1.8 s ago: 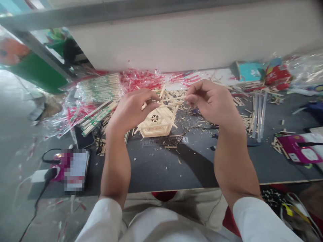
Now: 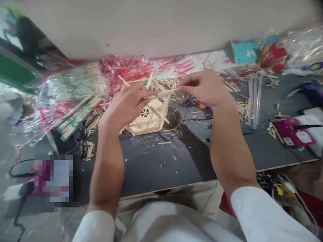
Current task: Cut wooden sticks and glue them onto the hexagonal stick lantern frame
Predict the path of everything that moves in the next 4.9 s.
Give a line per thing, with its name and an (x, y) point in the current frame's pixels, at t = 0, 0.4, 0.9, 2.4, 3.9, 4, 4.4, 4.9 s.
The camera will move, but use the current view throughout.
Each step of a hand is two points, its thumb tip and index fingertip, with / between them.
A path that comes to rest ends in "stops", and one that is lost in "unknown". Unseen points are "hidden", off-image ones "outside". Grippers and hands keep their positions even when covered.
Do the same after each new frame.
short wooden stick: (163, 93) (163, 93) (162, 94) (160, 95) (161, 95) (161, 95) (161, 95) (167, 99)
right hand: (173, 91)/(177, 90) (176, 92)/(177, 91) (175, 92)/(175, 92) (165, 95)/(164, 89) (198, 89)/(200, 89) (198, 87)/(201, 86) (201, 75)/(204, 73) (209, 78)/(201, 76)

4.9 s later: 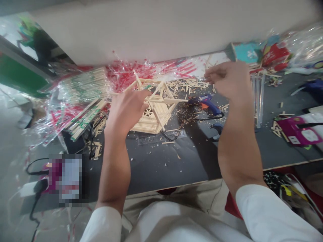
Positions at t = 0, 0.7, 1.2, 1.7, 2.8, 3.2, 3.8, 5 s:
blue hot glue gun: (207, 104) (205, 86) (193, 67) (187, 71) (195, 68) (200, 66) (206, 65) hidden
short wooden stick: (170, 100) (168, 110) stops
left hand: (146, 104)/(149, 98) (141, 109)/(147, 103) (141, 105)/(146, 101) (138, 98)/(141, 94) (136, 97)/(138, 94) (136, 96)/(139, 94) (137, 87)/(137, 89) (156, 92)/(160, 95)
right hand: (211, 79)/(203, 78) (204, 96)/(208, 95) (190, 81)/(193, 67) (184, 83)/(186, 77) (197, 79)/(195, 69) (200, 78)/(199, 72) (204, 78)/(206, 73) (166, 84)/(172, 87)

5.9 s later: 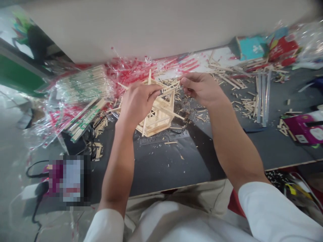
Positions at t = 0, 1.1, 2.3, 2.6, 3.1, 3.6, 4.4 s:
left hand: (157, 92)/(162, 88) (158, 95)/(162, 92) (159, 96)/(165, 85) (159, 96)/(165, 93) (158, 96)/(163, 92) (111, 86)/(114, 80) (125, 122)/(128, 131)
right hand: (175, 80)/(179, 82) (174, 85)/(178, 84) (176, 86)/(178, 84) (162, 91)/(168, 87) (175, 86)/(177, 83) (201, 77)/(206, 71) (189, 109)/(189, 112)

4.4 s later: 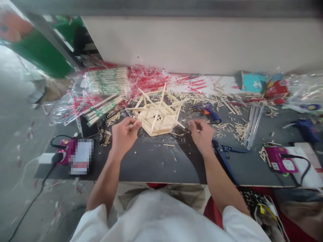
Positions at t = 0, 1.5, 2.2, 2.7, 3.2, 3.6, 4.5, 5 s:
hexagonal stick lantern frame: (158, 115) (157, 106) (146, 108) (133, 108) (150, 110) (156, 115) stops
clear plastic ruler: (165, 140) (165, 140) (165, 140) (161, 140) (191, 133) (169, 115) (165, 110) (165, 111)
left hand: (141, 119)/(139, 127) (153, 123)/(147, 125) (141, 120)/(137, 124) (128, 125)/(126, 129) (143, 128)/(140, 131) (148, 132)/(146, 135) stops
right hand: (190, 121)/(189, 123) (189, 127)/(182, 126) (185, 124)/(182, 119) (165, 141)/(163, 137) (199, 135)/(200, 136) (184, 120)/(194, 115) (173, 107)/(184, 110) (173, 107)/(184, 110)

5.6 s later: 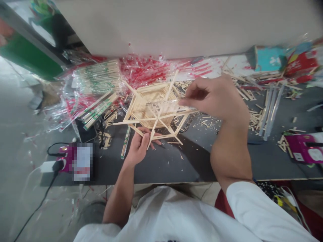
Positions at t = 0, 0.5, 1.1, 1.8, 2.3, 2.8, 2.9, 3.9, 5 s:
hexagonal stick lantern frame: (155, 110) (157, 111) (156, 110) (159, 121) stops
clear plastic ruler: (166, 106) (167, 108) (182, 106) (200, 123) (204, 127) stops
green-printed chopstick packet: (126, 142) (126, 142) (126, 142) (126, 142) (128, 133) (107, 146) (115, 153) (161, 184) hidden
left hand: (149, 133)/(148, 135) (149, 133)/(148, 135) (148, 133)/(147, 135) (149, 134)/(145, 135) (125, 144)/(124, 142) (105, 169)/(107, 162) (106, 181)/(110, 174) (147, 187)/(160, 183) (68, 116)/(59, 122)
right hand: (175, 101)/(186, 102) (173, 102)/(188, 103) (195, 100)/(204, 102) (209, 127)/(211, 127) (206, 141)/(207, 141) (204, 149)/(204, 150) (194, 158)/(193, 159) (165, 185)/(162, 185) (186, 165)/(180, 160)

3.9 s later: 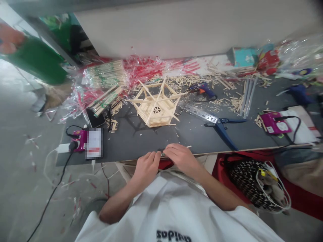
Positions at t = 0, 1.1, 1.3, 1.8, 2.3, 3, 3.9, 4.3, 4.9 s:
wooden chopstick: hidden (170, 138) (162, 140) (164, 132) (190, 131) (162, 90) stops
wooden chopstick: hidden (170, 140) (162, 142) (169, 134) (168, 132) (168, 130) stops
left hand: (150, 159)/(161, 155) (83, 103)/(76, 107) (123, 130)/(123, 128) (153, 159)/(163, 157) unknown
right hand: (165, 154)/(163, 157) (182, 142)/(177, 140) (173, 140)/(168, 139) (179, 136)/(174, 134) (195, 130)/(188, 131) (170, 88)/(174, 90) (169, 91)/(173, 92) (170, 91)/(174, 92) (168, 89)/(173, 92)

